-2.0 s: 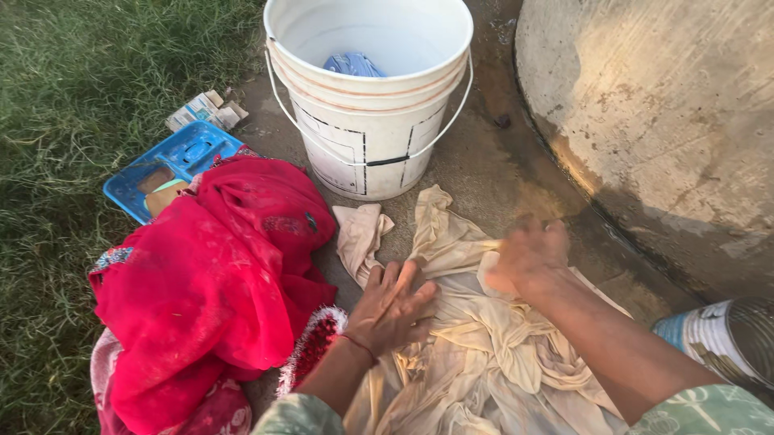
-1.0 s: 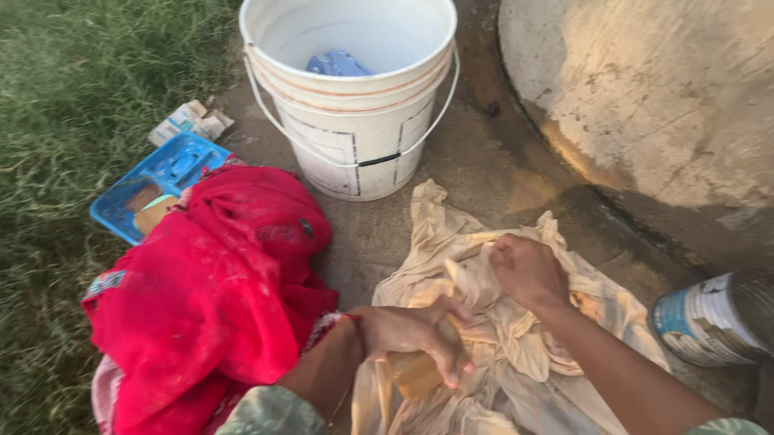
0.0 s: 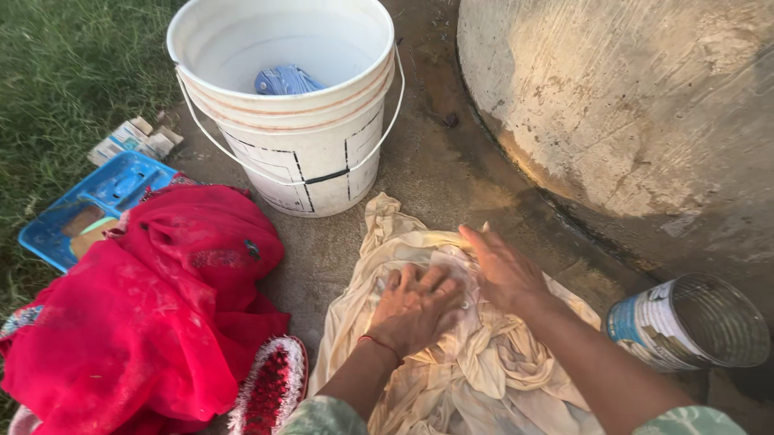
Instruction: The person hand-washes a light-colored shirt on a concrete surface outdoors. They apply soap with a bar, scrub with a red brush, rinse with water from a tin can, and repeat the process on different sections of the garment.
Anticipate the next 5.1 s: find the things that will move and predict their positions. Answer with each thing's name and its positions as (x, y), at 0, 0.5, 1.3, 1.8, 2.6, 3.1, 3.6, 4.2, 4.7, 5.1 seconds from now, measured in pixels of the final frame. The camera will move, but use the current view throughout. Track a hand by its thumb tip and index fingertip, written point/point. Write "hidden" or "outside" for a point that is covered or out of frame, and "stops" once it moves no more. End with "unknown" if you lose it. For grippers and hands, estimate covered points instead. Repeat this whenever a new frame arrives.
cream shirt: (466, 344) (456, 342) (457, 343) (443, 314) (454, 352) (454, 338) (471, 337) (471, 340) (477, 338) (487, 329)
tan soap bar: (406, 306) (416, 278) (388, 242) (371, 220) (401, 277) (404, 286) (431, 322) (438, 310) (443, 301) (447, 293)
left hand: (452, 315)/(454, 281) (438, 294)/(433, 257) (413, 248)/(399, 230) (404, 238)/(372, 207) (401, 299)/(408, 258) (404, 309)/(410, 276) (433, 341)/(442, 304) (453, 329)/(463, 292) (449, 314)/(446, 263) (449, 316)/(443, 263)
right hand: (481, 279)/(462, 230) (483, 302)/(467, 301) (448, 285)/(449, 244) (442, 191)/(442, 179) (453, 335)/(424, 296) (450, 238)/(426, 221) (481, 266)/(486, 255) (492, 270)/(491, 240) (485, 251)/(502, 234) (512, 184)/(519, 164)

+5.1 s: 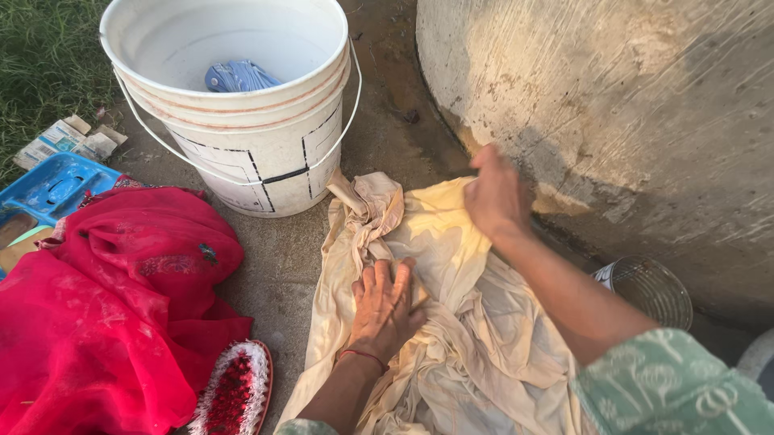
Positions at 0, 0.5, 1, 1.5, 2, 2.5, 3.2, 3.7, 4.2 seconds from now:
cream shirt: (453, 326) (439, 331) (440, 338) (444, 339) (446, 336) (437, 331) (420, 314) (430, 324) (431, 344)
tan soap bar: (415, 292) (424, 231) (437, 246) (449, 261) (453, 279) (458, 283) hidden hidden hidden
left hand: (418, 315)/(410, 262) (434, 257)/(415, 219) (429, 271)/(424, 234) (464, 291)/(462, 258) (447, 297)/(459, 260) (443, 303)/(461, 273) (485, 256)/(485, 233) (511, 343)/(521, 328) (497, 345)/(497, 326)
right hand: (475, 183)/(481, 164) (455, 275)/(454, 240) (470, 290)/(471, 240) (491, 309)/(482, 284) (489, 295)/(486, 271) (495, 281)/(497, 272) (533, 285)/(511, 263) (529, 285)/(524, 279) (507, 291)/(503, 294)

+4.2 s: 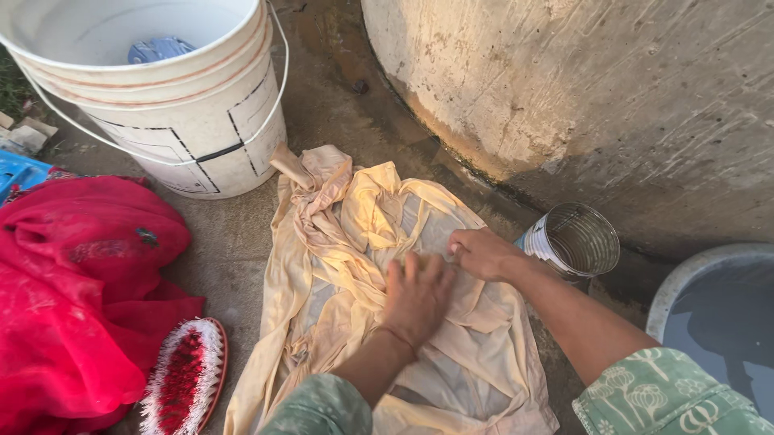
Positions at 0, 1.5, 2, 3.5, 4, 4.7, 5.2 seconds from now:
cream shirt: (381, 302) (341, 298) (356, 336) (369, 350) (398, 342) (404, 350) (389, 346)
red scrub brush: (184, 377) (184, 377) (184, 377) (148, 370) (360, 289) (421, 312) (433, 294)
left hand: (446, 298)/(447, 281) (86, 291)/(45, 262) (325, 328)/(305, 298) (221, 337)/(210, 304) (375, 292)/(389, 233) (422, 343)/(439, 287) (438, 325)/(446, 261)
right hand: (455, 248)/(454, 252) (163, 303)/(159, 284) (316, 297)/(329, 289) (351, 300)/(354, 292) (408, 285)/(413, 273) (483, 276)/(455, 265) (489, 300)/(465, 265)

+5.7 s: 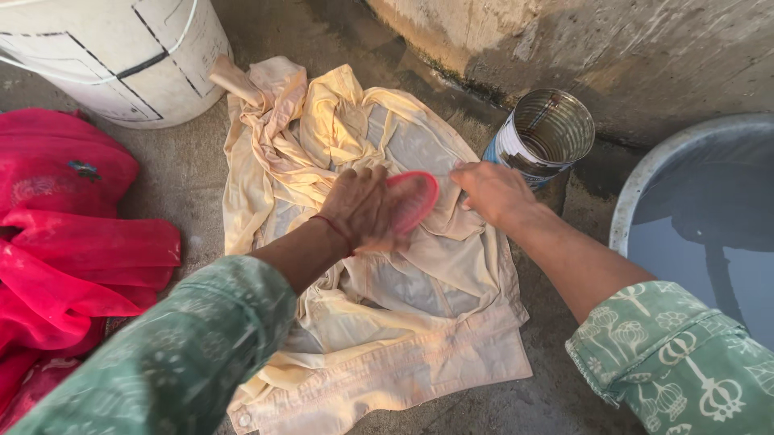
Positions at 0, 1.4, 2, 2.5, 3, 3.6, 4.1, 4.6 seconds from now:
cream shirt: (369, 260) (362, 239) (356, 235) (370, 234) (369, 248) (380, 243) (375, 250) (378, 253)
red scrub brush: (399, 205) (462, 209) (490, 294) (453, 232) (400, 178) (381, 172) (394, 217) (407, 229)
left hand: (406, 241)/(412, 175) (468, 269)/(473, 204) (460, 324)/(511, 273) (436, 286)/(479, 217) (425, 212)/(395, 141) (400, 228)/(385, 152) (382, 264)/(407, 192) (408, 269)/(428, 203)
right hand: (471, 199)/(453, 174) (445, 155)/(455, 172) (440, 149)/(455, 171) (437, 153)/(451, 164) (472, 198)/(447, 176) (463, 223)/(446, 178) (458, 211)/(446, 176) (457, 211)/(447, 176)

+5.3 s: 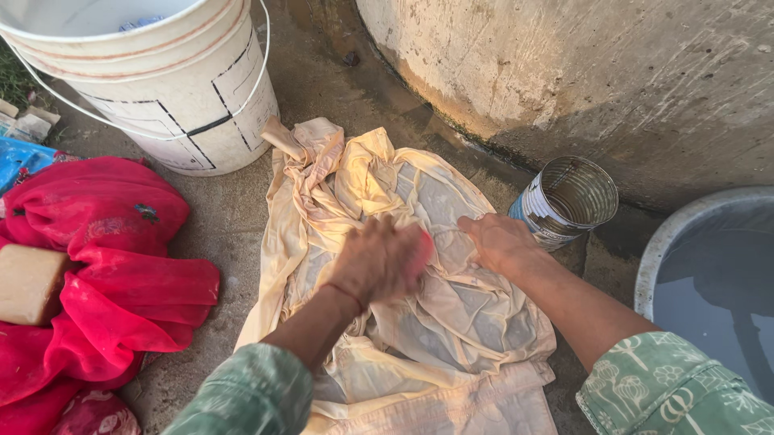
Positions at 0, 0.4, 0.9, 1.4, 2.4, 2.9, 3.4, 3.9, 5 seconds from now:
red scrub brush: (409, 254) (423, 275) (411, 249) (419, 254) (401, 228) (423, 246) (440, 251) (420, 207) (441, 210)
left hand: (411, 272)/(404, 230) (414, 308)/(425, 250) (414, 290)/(415, 247) (413, 287)/(432, 228) (408, 274)/(413, 221) (414, 268)/(417, 217) (433, 279)/(442, 241) (436, 247)/(423, 194) (451, 249)/(441, 209)
right hand: (475, 265)/(465, 229) (476, 265)/(466, 230) (475, 264)/(465, 228) (475, 266)/(466, 230) (475, 268)/(468, 232) (474, 276)/(469, 234) (474, 294)/(479, 201) (475, 304)/(476, 197) (481, 307)/(503, 207)

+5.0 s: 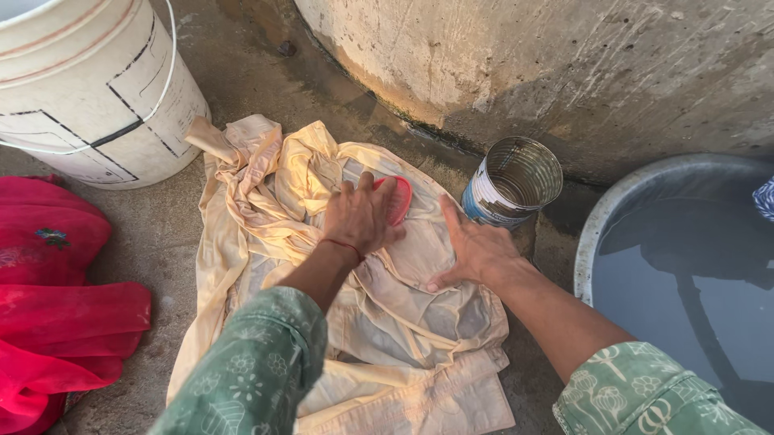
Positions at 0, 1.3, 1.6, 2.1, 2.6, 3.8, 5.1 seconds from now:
cream shirt: (351, 284) (334, 287) (325, 291) (324, 290) (314, 289) (320, 286) (326, 291)
red scrub brush: (387, 203) (435, 269) (435, 253) (451, 256) (441, 254) (450, 286) (401, 296)
left hand: (401, 242)/(387, 202) (428, 311)/(444, 263) (440, 288)/(424, 242) (455, 273)/(444, 227) (451, 270)/(438, 229) (467, 315)/(462, 266) (420, 328)/(410, 283)
right hand: (434, 297)/(448, 195) (415, 199)/(436, 216) (412, 208)/(437, 221) (402, 205)/(424, 220) (394, 196)/(432, 207) (395, 205)/(414, 204) (350, 226)/(348, 201)

